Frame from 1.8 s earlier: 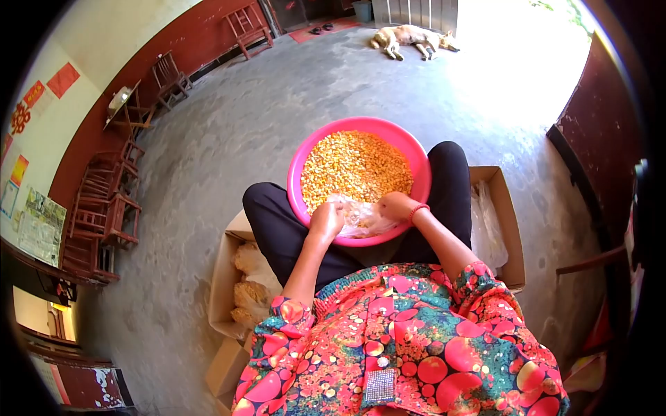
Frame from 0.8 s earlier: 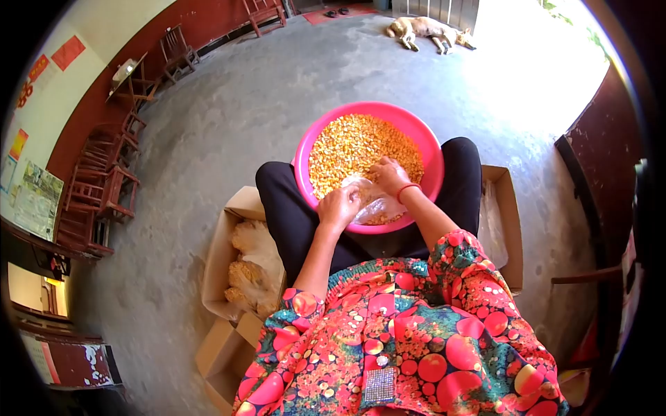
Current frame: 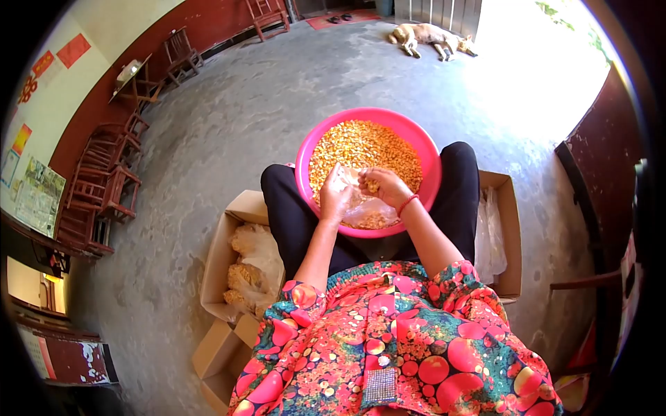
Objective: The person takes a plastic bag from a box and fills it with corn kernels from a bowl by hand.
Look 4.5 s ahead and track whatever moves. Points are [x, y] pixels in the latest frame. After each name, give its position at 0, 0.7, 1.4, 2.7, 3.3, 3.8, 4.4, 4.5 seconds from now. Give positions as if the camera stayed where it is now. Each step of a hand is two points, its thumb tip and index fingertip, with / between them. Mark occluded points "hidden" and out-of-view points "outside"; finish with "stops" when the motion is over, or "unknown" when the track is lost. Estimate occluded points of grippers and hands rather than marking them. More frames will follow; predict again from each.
left hand: [350, 185]/[339, 164] [349, 189]/[354, 180] [349, 188]/[355, 180] [350, 191]/[351, 180] [353, 191]/[357, 184] [352, 189]/[355, 183] stops
right hand: [368, 172]/[363, 175] [397, 167]/[394, 159] [390, 171]/[389, 168] [394, 167]/[390, 164] [384, 181]/[385, 178] [376, 171]/[368, 174] [374, 175]/[368, 180] [383, 163]/[379, 167]

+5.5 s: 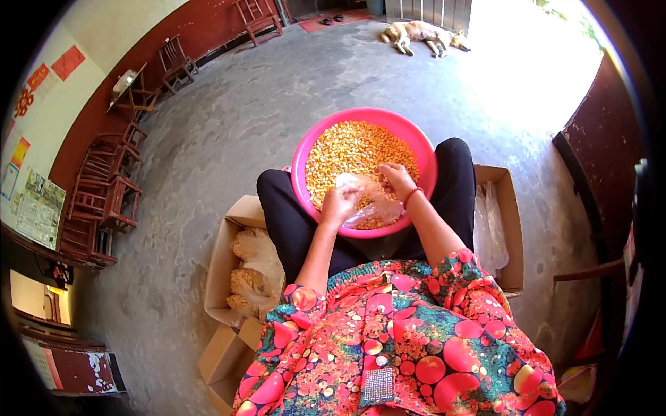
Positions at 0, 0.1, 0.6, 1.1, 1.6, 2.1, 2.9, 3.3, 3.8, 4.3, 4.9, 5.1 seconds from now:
clear plastic bag: [370, 202] [369, 202] [364, 206] [361, 198] [359, 197] [359, 195] [365, 190] [365, 194] [371, 196] [376, 194] stops
left hand: [351, 197]/[358, 191] [349, 194]/[353, 184] [342, 190]/[337, 172] [340, 191]/[334, 170] [340, 189]/[331, 171] [336, 190]/[330, 169] [343, 188]/[332, 174] [337, 182]/[338, 181] [350, 190]/[336, 177] [335, 179]/[339, 182] stops
right hand: [379, 168]/[377, 172] [376, 168]/[373, 172] [364, 200]/[351, 194] [373, 183]/[371, 179] [375, 197]/[375, 196] [379, 210]/[380, 211] [390, 173]/[392, 173] [387, 187]/[390, 184] [391, 185]/[394, 177] [382, 169]/[381, 155] [390, 150]/[383, 147] [395, 149]/[388, 143]

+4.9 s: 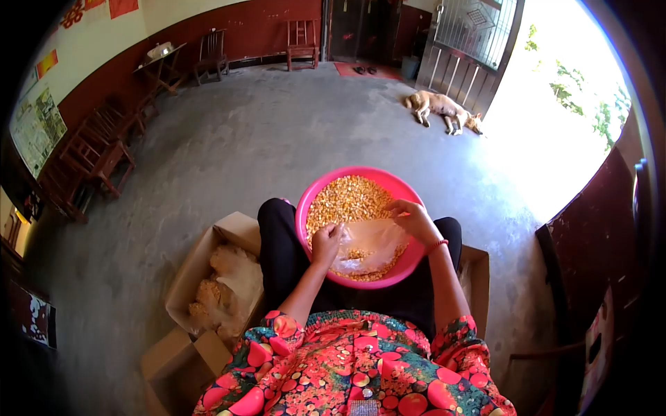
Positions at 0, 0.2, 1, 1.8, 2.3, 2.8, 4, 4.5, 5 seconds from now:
clear plastic bag: [369, 245] [369, 246] [362, 259] [362, 259] [365, 257] [362, 264] [363, 260] [366, 258] [361, 263]
left hand: [341, 226]/[340, 236] [341, 226]/[341, 234] [348, 231]/[343, 240] [342, 241]/[353, 241] [354, 251]/[354, 236] [344, 245]/[354, 230] [354, 253]/[357, 245] [352, 250]/[355, 241] [343, 248]/[352, 242]
right hand: [396, 215]/[390, 210] [401, 216]/[396, 208] [376, 244]/[375, 238] [369, 247]/[371, 245] [392, 221]/[385, 220] [364, 242]/[358, 239] [367, 242]/[368, 237] [394, 217]/[387, 214] [361, 241]/[354, 241]

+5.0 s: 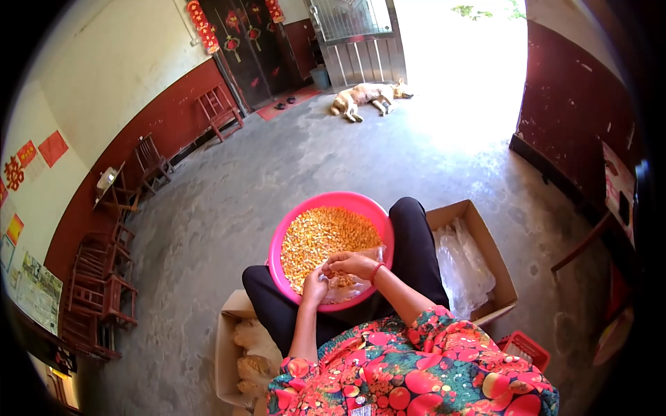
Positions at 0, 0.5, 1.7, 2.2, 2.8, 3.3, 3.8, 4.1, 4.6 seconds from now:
right hand: [329, 267]/[324, 269] [354, 237]/[351, 232] [343, 244]/[338, 246] [332, 262]/[327, 264] [348, 260]/[350, 256] [348, 260]/[349, 259] [344, 249]/[342, 249] [343, 238]/[338, 239] [334, 266]/[329, 270]

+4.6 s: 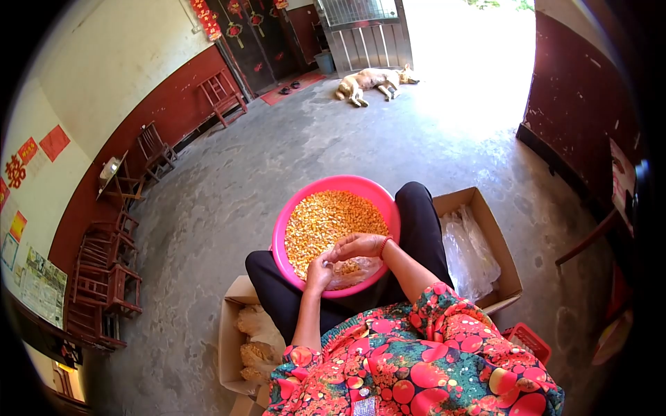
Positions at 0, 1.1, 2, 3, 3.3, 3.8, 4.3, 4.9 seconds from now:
right hand: [339, 251]/[334, 255] [350, 247]/[347, 245] [338, 245]/[333, 250] [353, 252]/[351, 248] [347, 244]/[349, 244] [347, 224]/[344, 228] [337, 249]/[332, 254] [353, 242]/[352, 238]

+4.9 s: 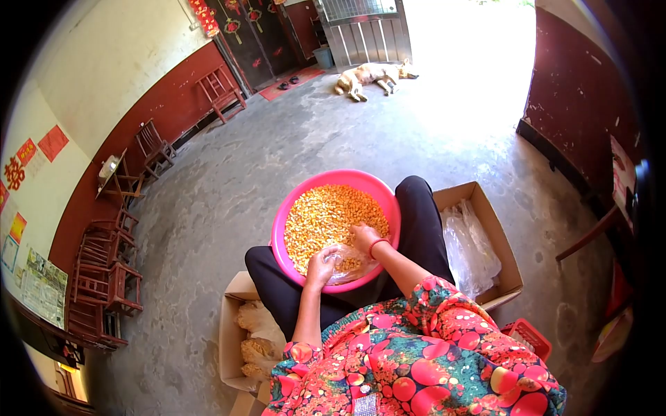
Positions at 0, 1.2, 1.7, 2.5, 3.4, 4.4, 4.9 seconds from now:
right hand: [353, 236]/[352, 233] [347, 220]/[344, 222] [338, 239]/[332, 246] [358, 237]/[357, 230] [343, 230]/[343, 234] [339, 255]/[337, 258] [340, 242]/[343, 245]

